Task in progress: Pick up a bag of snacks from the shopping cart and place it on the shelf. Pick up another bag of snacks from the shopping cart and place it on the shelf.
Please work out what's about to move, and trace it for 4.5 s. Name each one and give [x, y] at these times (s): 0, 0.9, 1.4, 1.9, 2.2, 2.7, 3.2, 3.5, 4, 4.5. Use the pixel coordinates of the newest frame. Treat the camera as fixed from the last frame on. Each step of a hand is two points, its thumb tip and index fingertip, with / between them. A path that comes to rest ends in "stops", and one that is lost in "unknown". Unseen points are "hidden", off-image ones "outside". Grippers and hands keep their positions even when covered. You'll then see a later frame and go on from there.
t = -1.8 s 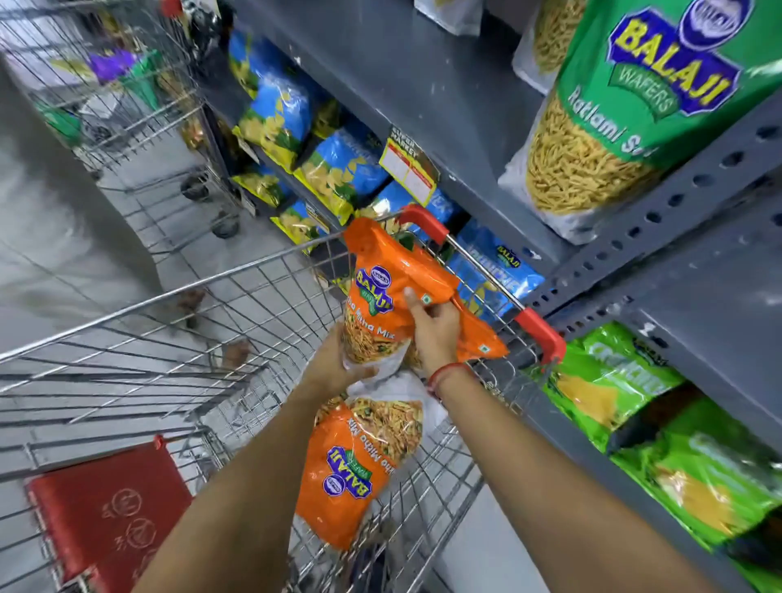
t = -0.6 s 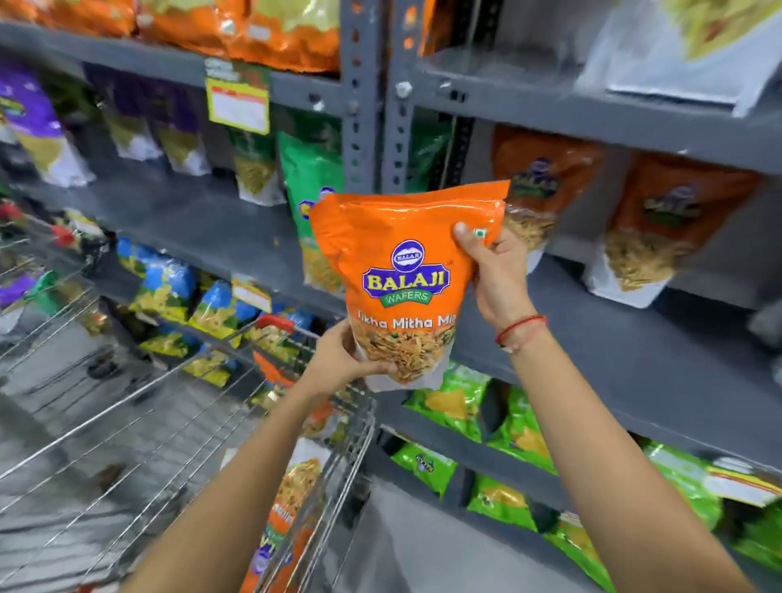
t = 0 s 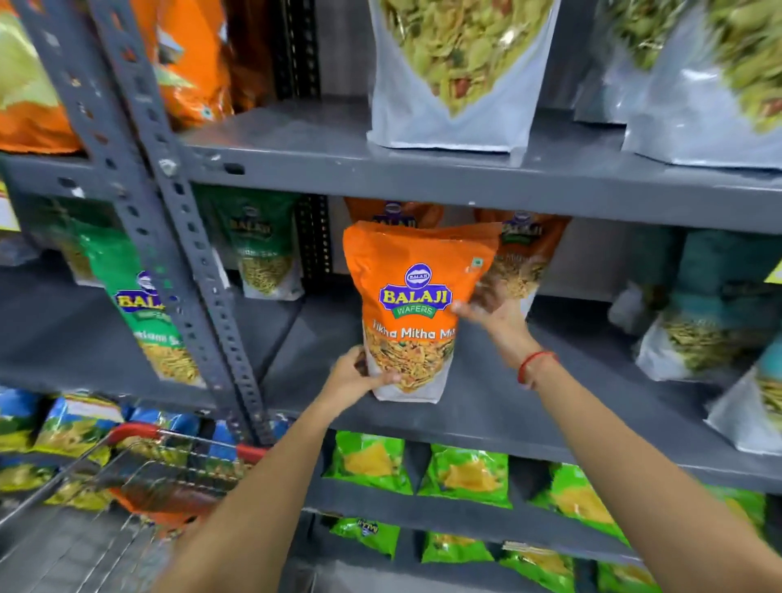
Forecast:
orange Balaji Tikha Mitha Mix bag: [413, 308] [424, 276] stops
orange Balaji Tikha Mitha Mix bag: [161, 505] [161, 505] [161, 505] [138, 531] [120, 530] [139, 459] [476, 329] [550, 325] [570, 293] [580, 289]
left hand: [399, 377]/[382, 356] [408, 338]/[380, 312] [161, 457]/[156, 443] [134, 585]/[117, 570] [136, 591]/[93, 567] [192, 510]/[174, 464] [459, 398]/[438, 366] [537, 388]/[502, 353] [536, 358]/[514, 331] [516, 356]/[497, 334]
right hand: [449, 308]/[463, 273] [427, 342]/[457, 313] [194, 510]/[226, 449] [186, 510]/[174, 513] [151, 466]/[146, 461] [206, 350]/[201, 326] [454, 439]/[472, 363] [541, 408]/[558, 355] [550, 363]/[571, 324] [554, 367]/[584, 350]

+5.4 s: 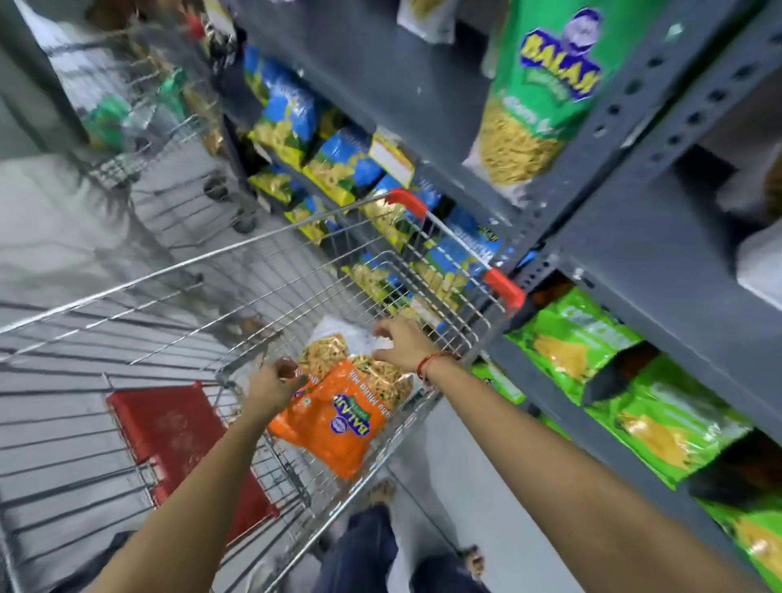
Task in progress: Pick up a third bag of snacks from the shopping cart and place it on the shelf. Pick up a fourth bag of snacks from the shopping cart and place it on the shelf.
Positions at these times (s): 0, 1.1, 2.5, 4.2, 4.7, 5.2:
orange Balaji Tikha Mitha Mix bag: [352, 410] [343, 386] outside hidden hidden hidden
orange Balaji Tikha Mitha Mix bag: [318, 361] [318, 361] [318, 361] [321, 390] [330, 396] [342, 307]
left hand: [307, 381]/[295, 374] [306, 379]/[300, 369] outside [315, 368]/[294, 359] unknown
right hand: [372, 355]/[374, 335] [398, 376]/[384, 340] outside [352, 344]/[369, 319] [355, 349]/[366, 337] [402, 311]/[421, 243]

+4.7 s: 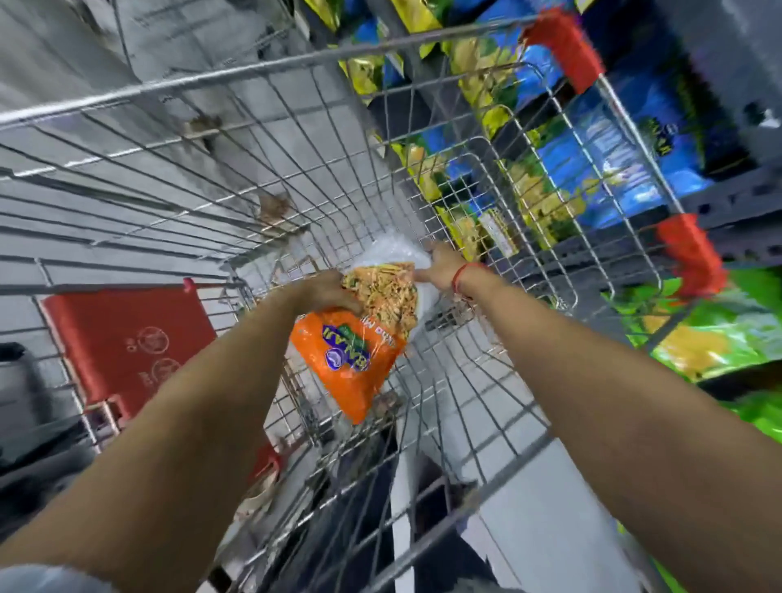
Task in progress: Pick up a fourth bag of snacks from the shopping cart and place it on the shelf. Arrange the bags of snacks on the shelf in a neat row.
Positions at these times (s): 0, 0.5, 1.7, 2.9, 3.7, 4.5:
orange Balaji Tikha Mitha Mix bag: [360, 325] [409, 225] hidden outside hidden hidden
right hand: [404, 276]/[419, 260] [514, 261]/[583, 139] outside unknown

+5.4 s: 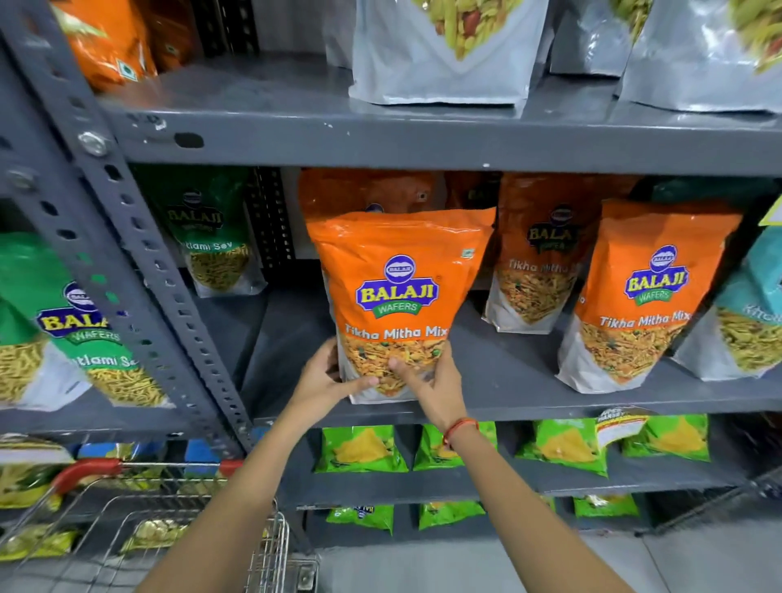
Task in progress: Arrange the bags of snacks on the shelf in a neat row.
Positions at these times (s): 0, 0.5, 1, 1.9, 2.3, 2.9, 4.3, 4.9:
orange Balaji Tikha Mitha Mix bag: [544, 252] [544, 252] [544, 252] [520, 256] [515, 256] [515, 256] hidden hidden
orange Balaji Tikha Mitha Mix bag: [395, 303] [374, 301] [374, 301] [374, 301] [374, 301] [374, 301] hidden hidden
orange Balaji Tikha Mitha Mix bag: [644, 297] [644, 297] [644, 297] [644, 297] [635, 297] [543, 298] [520, 300] [520, 300]
teal Balaji Khatta Mitha Mix bag: [745, 312] [745, 312] [745, 312] [745, 312] [745, 312] [745, 312] [754, 287] [737, 284]
left hand: [379, 383]/[362, 340] [385, 385]/[367, 368] [482, 311]/[474, 301] [476, 335]/[472, 320] [605, 379]/[567, 335] [527, 381]/[500, 340] [704, 351]/[670, 329] outside
right hand: [389, 361]/[418, 331] [442, 360]/[461, 341] [520, 337]/[551, 331] [501, 356]/[508, 338] [652, 330]/[677, 316] [550, 354]/[572, 329] [771, 339]/[767, 333] outside

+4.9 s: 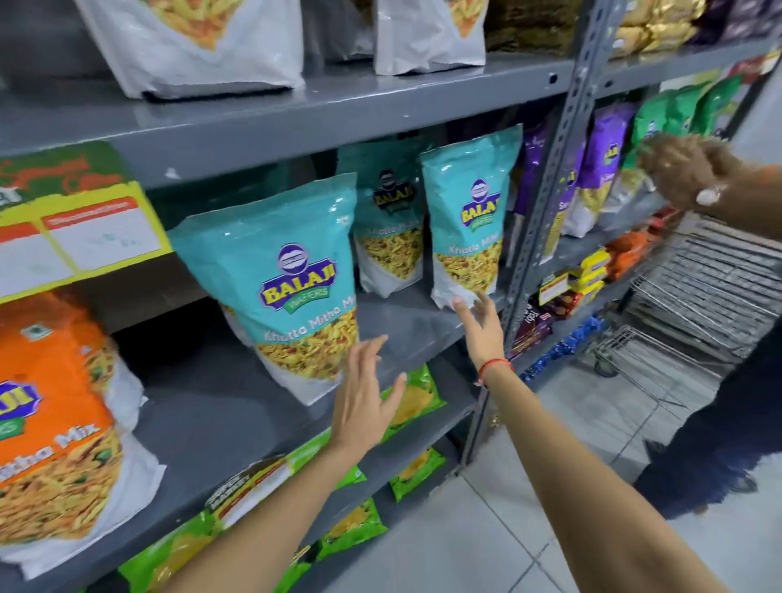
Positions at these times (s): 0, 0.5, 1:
teal Balaji Khatta Mitha Mix bag: [472, 220] [472, 218] [455, 231]
left hand: [402, 371]/[386, 335] [457, 287]/[435, 278] [435, 303]/[422, 302]
right hand: [456, 297]/[477, 289] [483, 247]/[499, 247] [466, 268]/[483, 264]

